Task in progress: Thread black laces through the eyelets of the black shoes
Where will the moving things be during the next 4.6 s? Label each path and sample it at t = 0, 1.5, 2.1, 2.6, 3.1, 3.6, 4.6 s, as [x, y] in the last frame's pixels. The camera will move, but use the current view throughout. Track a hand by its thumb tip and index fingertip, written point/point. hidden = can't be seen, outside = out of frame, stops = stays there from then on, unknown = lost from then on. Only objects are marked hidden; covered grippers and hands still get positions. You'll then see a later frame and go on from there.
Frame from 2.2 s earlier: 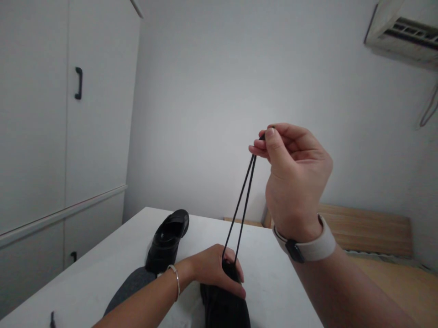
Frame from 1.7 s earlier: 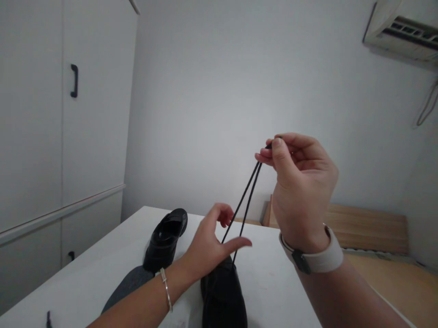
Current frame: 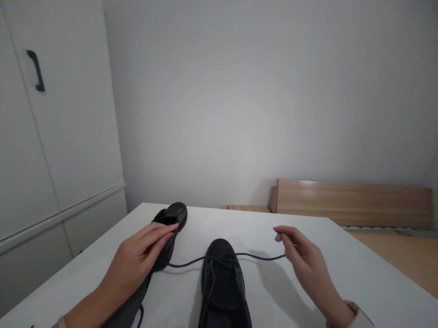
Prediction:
black shoelace: [223, 257] [221, 263] [225, 262] [240, 254] [236, 261] [224, 282] [223, 264]
left hand: [171, 238]/[180, 228] [201, 268]/[206, 274] [205, 272]/[213, 270] [214, 277]/[221, 273] [213, 258]/[222, 255] [202, 210]/[204, 214] [195, 199]/[196, 206]
right hand: [282, 236]/[276, 232] [243, 271]/[236, 279] [238, 291]/[231, 273] [242, 277]/[225, 275] [235, 267]/[220, 260] [278, 215]/[272, 218] [276, 215]/[264, 211]

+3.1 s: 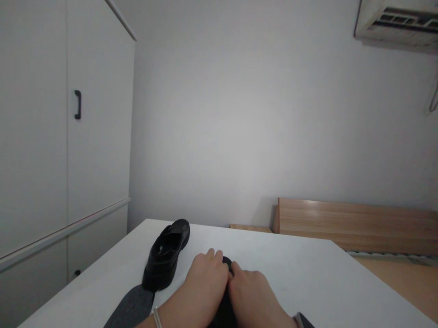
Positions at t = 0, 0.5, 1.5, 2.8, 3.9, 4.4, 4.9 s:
black shoelace: [239, 272] [232, 275] [229, 268] [227, 278] stops
left hand: [217, 274]/[225, 272] [215, 222]/[216, 226] [208, 214]/[207, 220] [198, 301]/[206, 310] [205, 294]/[215, 295] [207, 289]/[213, 293] [207, 286]/[216, 290]
right hand: [238, 284]/[224, 278] [270, 226]/[265, 228] [270, 229]/[262, 226] [251, 300]/[243, 307] [249, 298]/[242, 303] [246, 297]/[240, 301] [247, 298]/[238, 299]

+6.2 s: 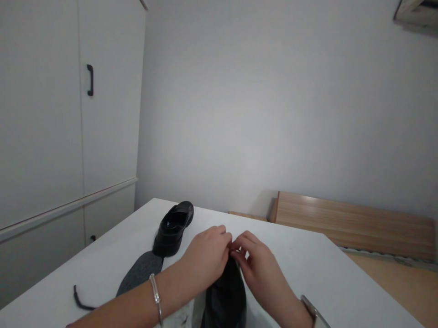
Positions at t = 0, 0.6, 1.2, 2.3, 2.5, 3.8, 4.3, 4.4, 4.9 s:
left hand: [225, 246]/[229, 251] [241, 226]/[243, 227] [232, 229]/[233, 223] [207, 259]/[213, 264] [206, 263]/[212, 266] [220, 265]/[225, 267] [244, 253]/[241, 256] [245, 257]/[240, 266] [237, 264]/[242, 265]
right hand: [238, 251]/[231, 255] [239, 220]/[237, 221] [236, 229]/[235, 233] [247, 267]/[244, 270] [245, 268]/[242, 272] [239, 269]/[226, 267] [241, 246]/[239, 252] [244, 247]/[238, 250] [236, 250]/[229, 260]

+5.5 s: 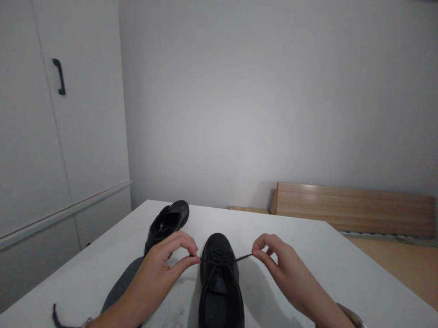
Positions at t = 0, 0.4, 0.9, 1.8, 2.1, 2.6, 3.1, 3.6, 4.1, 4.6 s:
black shoelace: [222, 261] [236, 257] [237, 260] [229, 258] [230, 269] [230, 260] [226, 260] [229, 259] [227, 262] [228, 265]
left hand: [199, 254]/[196, 259] [243, 263]/[237, 260] [241, 267]/[239, 276] [229, 250]/[226, 257] [226, 268]/[226, 267] [230, 270]/[230, 279] [223, 258]/[223, 258] [227, 252]/[222, 262] [229, 260]/[221, 262] [219, 269]/[224, 268]
right hand: [253, 249]/[254, 257] [241, 254]/[242, 267] [241, 254]/[232, 261] [246, 253]/[244, 260] [247, 278]/[242, 281] [227, 258]/[223, 265] [226, 265]/[221, 261] [239, 256]/[233, 261] [238, 281]/[233, 288] [235, 264]/[231, 271]

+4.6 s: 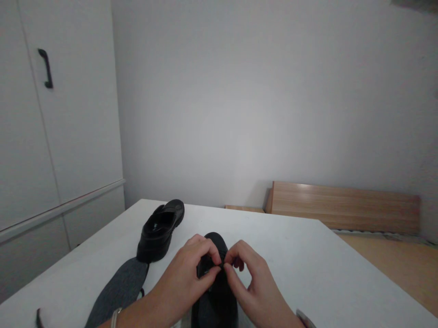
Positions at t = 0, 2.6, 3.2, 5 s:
black shoe: [215, 288] [263, 244] [276, 247] [270, 240]
black shoe: [160, 231] [184, 248] hidden [207, 301]
black shoelace: [222, 265] [262, 225] [274, 230] [273, 226]
gray insole: [118, 292] [118, 292] [118, 292] [273, 300]
left hand: [213, 269]/[218, 268] [190, 273]/[186, 270] unknown
right hand: [229, 264]/[225, 270] [277, 268]/[268, 264] [287, 255]/[285, 240] [280, 317]/outside

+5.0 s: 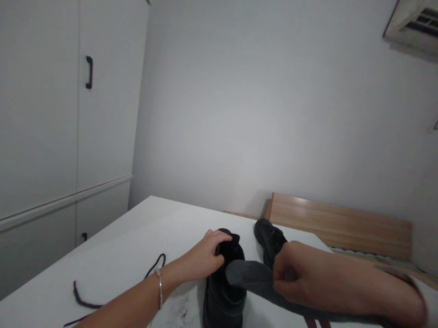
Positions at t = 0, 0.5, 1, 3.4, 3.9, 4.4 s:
black shoe: [225, 282] [227, 291] [227, 289] [220, 293] [216, 301] [220, 293]
left hand: [218, 260]/[233, 240] [215, 263]/[229, 239] [214, 261]/[228, 238] [213, 258]/[229, 242] [214, 254]/[228, 240] [87, 319]/[94, 309]
right hand: [285, 294]/[298, 315] [227, 266]/[223, 267] unknown

